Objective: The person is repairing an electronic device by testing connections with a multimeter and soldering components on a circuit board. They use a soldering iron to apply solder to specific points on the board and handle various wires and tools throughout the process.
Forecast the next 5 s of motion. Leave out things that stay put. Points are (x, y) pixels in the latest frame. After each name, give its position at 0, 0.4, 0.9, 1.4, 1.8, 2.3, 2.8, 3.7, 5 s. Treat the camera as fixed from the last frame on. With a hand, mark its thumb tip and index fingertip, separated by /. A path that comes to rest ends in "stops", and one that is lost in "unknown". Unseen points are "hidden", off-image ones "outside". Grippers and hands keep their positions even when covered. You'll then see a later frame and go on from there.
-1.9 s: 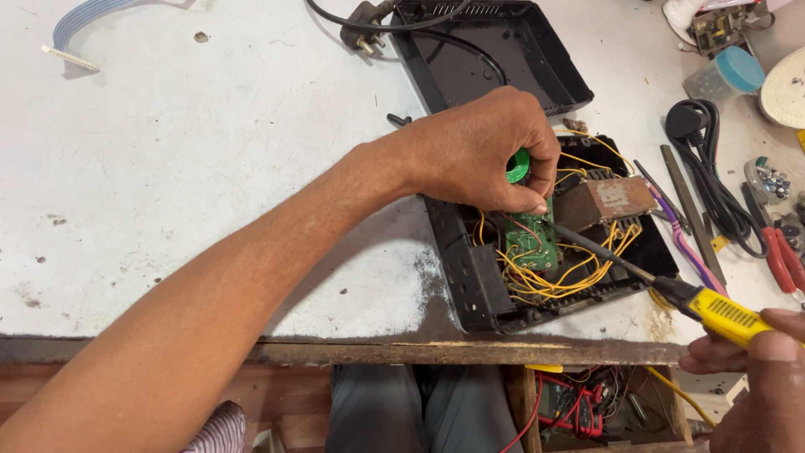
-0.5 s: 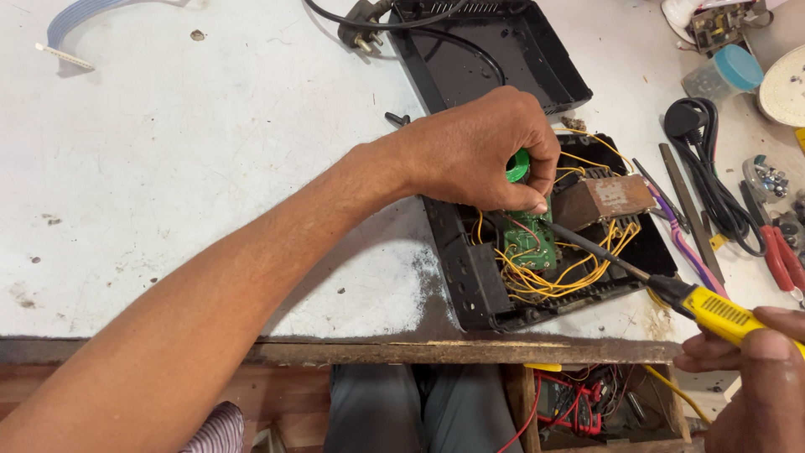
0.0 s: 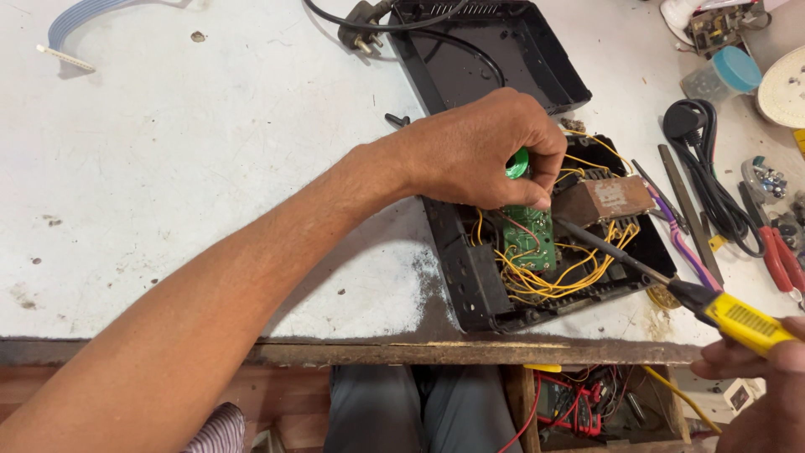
yellow soldering iron: (714, 308) (697, 343) (672, 331) (673, 332) (678, 334) (677, 330) (677, 328) (693, 338) (688, 314)
right hand: (784, 348)/(771, 335) (747, 370)/(755, 349) (707, 365)/(736, 345) (714, 372)/(737, 355) (724, 371)/(748, 354) (711, 367)/(738, 358) (717, 366)/(743, 344) (774, 370)/(772, 338) (759, 344)/(756, 334)

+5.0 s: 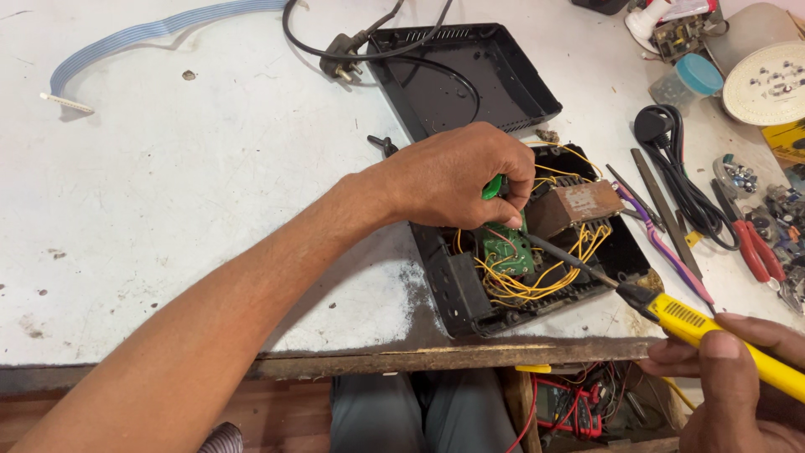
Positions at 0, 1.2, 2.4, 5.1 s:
yellow soldering iron: (662, 310) (669, 312) (650, 325) hidden
green solder spool: (493, 187) (493, 186) (498, 188) (355, 93)
left hand: (518, 224)/(499, 209) (519, 224)/(495, 209) (522, 223)/(500, 211) (314, 128)/(328, 103)
right hand: (726, 334)/(725, 325) (734, 348)/(735, 341) (697, 367)/(712, 343) unknown

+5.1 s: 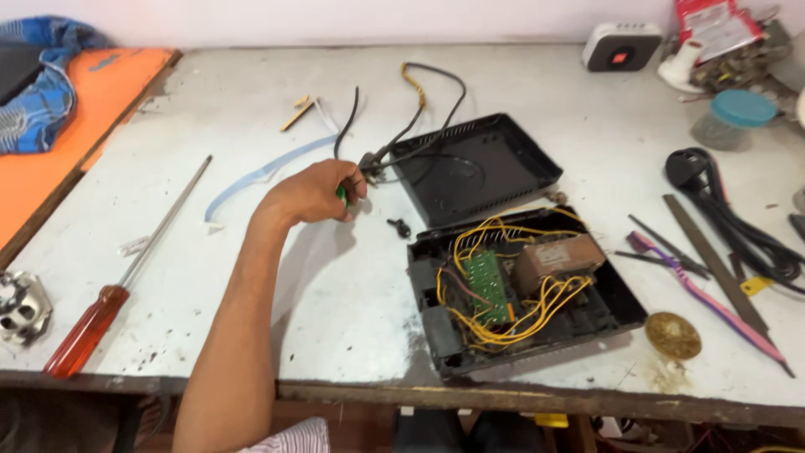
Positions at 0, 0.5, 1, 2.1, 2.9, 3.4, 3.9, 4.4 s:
green solder spool: (342, 195) (332, 199) (327, 206) stops
black power cord with red and green leads: (727, 216) (727, 216) (727, 216) (751, 100) (462, 353) (480, 391) (490, 411) (497, 420)
left hand: (346, 216)/(355, 197) (346, 212)/(347, 187) (351, 152)/(345, 135) (370, 116)/(373, 103) (423, 346)/(497, 291) (456, 360)/(489, 347) outside/(513, 383) outside/(515, 407)

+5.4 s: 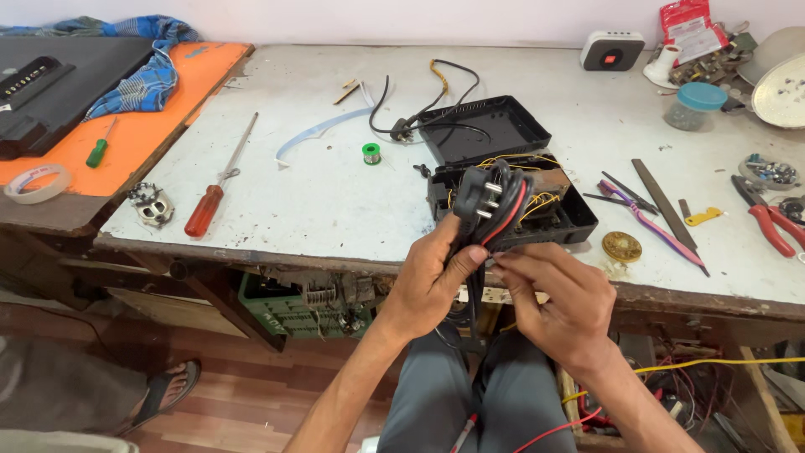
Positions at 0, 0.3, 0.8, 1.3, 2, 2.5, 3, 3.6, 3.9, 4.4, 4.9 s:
black power cord with red and green leads: (478, 242) (481, 241) (476, 249) (480, 247) (476, 245) (476, 247) (470, 270) (385, 237) (387, 223) (414, 194) (342, 205)
thin black twist tie: hidden hidden hidden hidden hidden hidden (508, 258) (594, 135) (578, 149) stops
left hand: (485, 249)/(488, 223) (481, 245)/(491, 229) (476, 242)/(490, 224) (483, 241)/(493, 231) (482, 246)/(490, 233) (479, 248)/(487, 227) (461, 247)/(486, 246) (377, 213)/(387, 215) (367, 213)/(370, 204) (417, 210)/(388, 169) (319, 204)/(296, 184)
right hand: (507, 263)/(510, 257) (512, 250)/(503, 255) (507, 259)/(512, 250) (515, 258)/(508, 266) (510, 262)/(503, 268) (497, 263)/(499, 264) (530, 259)/(532, 269) (635, 134)/(634, 142) (638, 140)/(641, 139) (454, 223)/(450, 183) (425, 176)/(408, 168)

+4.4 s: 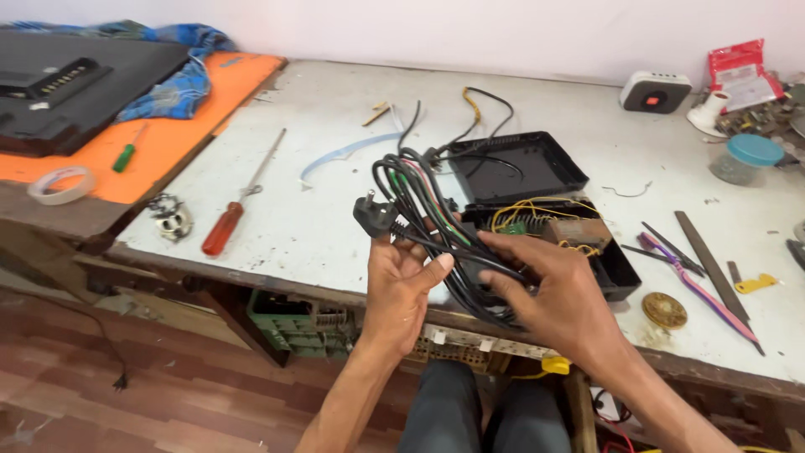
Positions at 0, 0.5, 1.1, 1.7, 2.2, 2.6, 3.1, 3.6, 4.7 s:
black power cord with red and green leads: (447, 239) (366, 241) (345, 234) (354, 240) (333, 228) (307, 230) (331, 241) (359, 244) (344, 162)
left hand: (448, 258)/(420, 209) (342, 237)/(320, 213) (314, 237)/(298, 207) (334, 244)/(334, 214) (317, 220)/(317, 198) (289, 197)/(285, 185) (315, 195)/(302, 175) (364, 288)/(360, 199) (79, 156)/(103, 150)
right hand: (488, 277)/(487, 231) (461, 221)/(442, 208) (427, 207)/(404, 212) (387, 178)/(369, 143) (372, 184)/(354, 156) (322, 248)/(328, 218) (347, 275)/(355, 237) (383, 205)/(374, 194) (467, 60)/(446, 58)

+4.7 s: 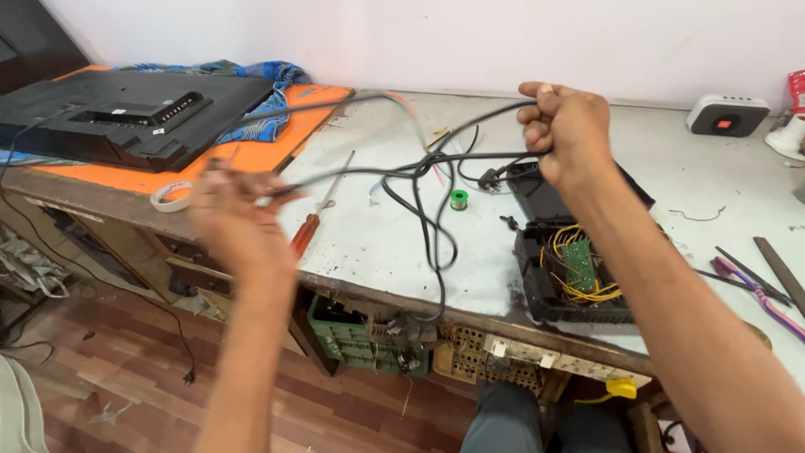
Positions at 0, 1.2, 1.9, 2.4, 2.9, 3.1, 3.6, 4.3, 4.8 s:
black power cord with red and green leads: (421, 176) (346, 176) (365, 142) (389, 137) (398, 200) (408, 191) (409, 191) (393, 205) (412, 210)
left hand: (222, 168)/(238, 164) (290, 70)/(314, 101) (112, 212)/(120, 258) (213, 246)/(208, 250) (396, 209)/(386, 207) (387, 208)/(376, 205) (479, 240)/(480, 176) (468, 235)/(475, 233) (466, 241)/(470, 242)
right hand: (531, 88)/(511, 88) (353, 183)/(341, 168) (424, 33)/(415, 32) (435, 27)/(432, 26) (476, 192)/(469, 197) (569, 149)/(569, 145) (523, 190)/(531, 186) (528, 215)/(526, 208) (529, 226)/(525, 214)

